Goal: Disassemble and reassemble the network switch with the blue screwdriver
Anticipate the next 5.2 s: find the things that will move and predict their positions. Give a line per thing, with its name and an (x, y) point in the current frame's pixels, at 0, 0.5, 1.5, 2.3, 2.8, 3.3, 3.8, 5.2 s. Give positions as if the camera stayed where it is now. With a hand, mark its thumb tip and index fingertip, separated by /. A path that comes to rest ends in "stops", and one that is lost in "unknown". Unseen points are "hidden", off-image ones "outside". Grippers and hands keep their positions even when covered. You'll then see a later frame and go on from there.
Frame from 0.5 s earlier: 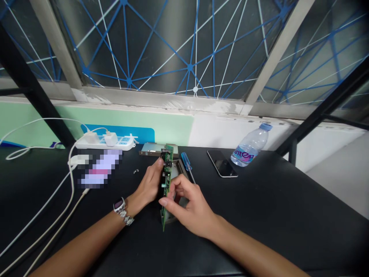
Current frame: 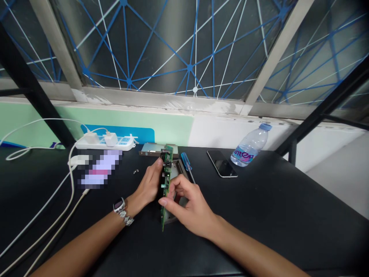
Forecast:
green network switch circuit board: (167, 185) (172, 171) (172, 177) (173, 177) (172, 177) (167, 177) (170, 175) (171, 168)
left hand: (164, 167)/(167, 170) (155, 159)/(164, 151) (170, 165)/(168, 170) (169, 164)/(167, 165) (169, 164)/(172, 157) (164, 161)/(166, 155) (166, 160)/(166, 153) (146, 146)/(155, 158)
right hand: (160, 203)/(170, 197) (179, 169)/(185, 176) (168, 194)/(175, 181) (170, 191)/(173, 180) (169, 189)/(171, 180) (171, 190)/(168, 180) (165, 197)/(167, 175) (183, 165)/(187, 176)

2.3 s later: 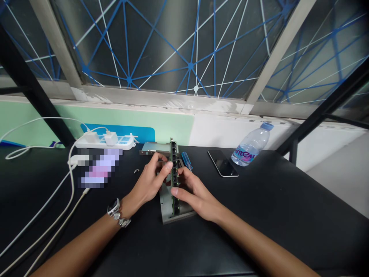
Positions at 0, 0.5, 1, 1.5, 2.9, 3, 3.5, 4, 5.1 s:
green network switch circuit board: (174, 176) (174, 177) (169, 176) (171, 175) (173, 167) (172, 167) (176, 171) (171, 176) (166, 183)
left hand: (170, 164)/(168, 164) (170, 163)/(173, 156) (165, 160)/(167, 154) (167, 160)/(166, 152) (147, 145)/(156, 157) (147, 145)/(156, 155) (145, 144)/(156, 153) (159, 153)/(158, 152) (168, 166)/(165, 154)
right hand: (171, 190)/(174, 180) (171, 189)/(172, 180) (172, 190)/(169, 179) (167, 197)/(168, 175) (184, 165)/(189, 176) (184, 164)/(188, 175) (187, 179)/(179, 162) (185, 174)/(178, 166) (160, 239)/(171, 164)

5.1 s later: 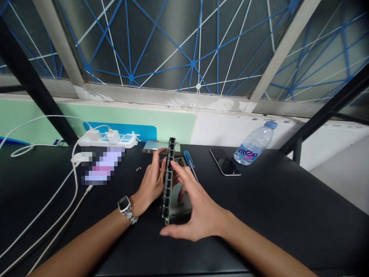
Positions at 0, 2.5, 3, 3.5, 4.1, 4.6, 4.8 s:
green network switch circuit board: (169, 181) (163, 175) (162, 176) (164, 171) (171, 168) stops
right hand: (164, 236)/(174, 162) (168, 224)/(167, 176) (169, 223)/(164, 177) (174, 219)/(169, 172) (184, 192)/(181, 158) (185, 182)/(181, 156) (184, 181)/(180, 156)

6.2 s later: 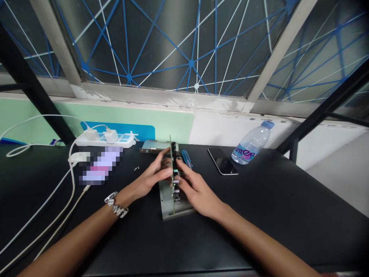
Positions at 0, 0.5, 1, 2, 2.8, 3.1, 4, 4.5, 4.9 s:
green network switch circuit board: (174, 173) (178, 167) (183, 163) (173, 172) (176, 163) (176, 160) (171, 158) (172, 171) (170, 177)
left hand: (170, 168)/(172, 148) (174, 176)/(181, 155) (177, 187)/(182, 158) (166, 177)/(165, 136) (165, 166)/(160, 147) (163, 163)/(157, 162) (147, 137)/(156, 150) (149, 139)/(158, 151) (163, 151)/(157, 159)
right hand: (176, 177)/(173, 158) (179, 174)/(177, 154) (182, 175)/(182, 154) (182, 177)/(188, 183) (183, 168)/(192, 169) (184, 165)/(191, 168) (178, 169)/(184, 171) (181, 171)/(180, 162) (187, 172)/(180, 158)

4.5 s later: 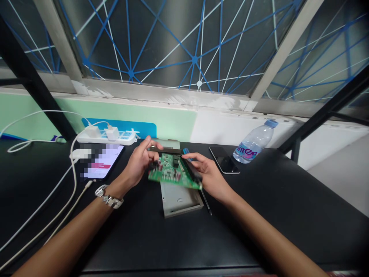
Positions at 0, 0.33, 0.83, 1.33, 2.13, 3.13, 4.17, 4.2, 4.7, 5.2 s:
green network switch circuit board: (175, 169) (173, 175) (170, 172) (162, 174) (174, 168) (181, 180) (169, 166) (169, 166) (169, 166) (170, 159)
left hand: (151, 136)/(160, 149) (166, 148)/(159, 156) (165, 150)/(163, 157) unknown
right hand: (184, 169)/(183, 159) (190, 170)/(183, 156) (187, 183)/(183, 147) (180, 203)/(174, 152) (178, 180)/(174, 157) (172, 191)/(167, 168) (186, 170)/(181, 172) (188, 167)/(183, 170) (182, 167)/(184, 170) (183, 166)/(183, 167)

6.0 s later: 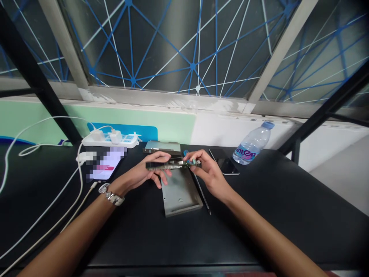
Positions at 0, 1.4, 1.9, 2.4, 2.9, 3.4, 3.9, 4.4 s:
left hand: (169, 160)/(173, 161) (171, 158)/(167, 141) (169, 156)/(164, 137) (167, 153)/(166, 148) (171, 156)/(173, 149) (170, 158)/(170, 149) (170, 158)/(169, 151) (169, 161)/(171, 153)
right hand: (191, 166)/(193, 164) (176, 180)/(174, 158) (179, 174)/(174, 169) (181, 171)/(183, 177) (178, 189)/(172, 168) (175, 184)/(182, 184) (184, 167)/(186, 166) (183, 168)/(193, 159)

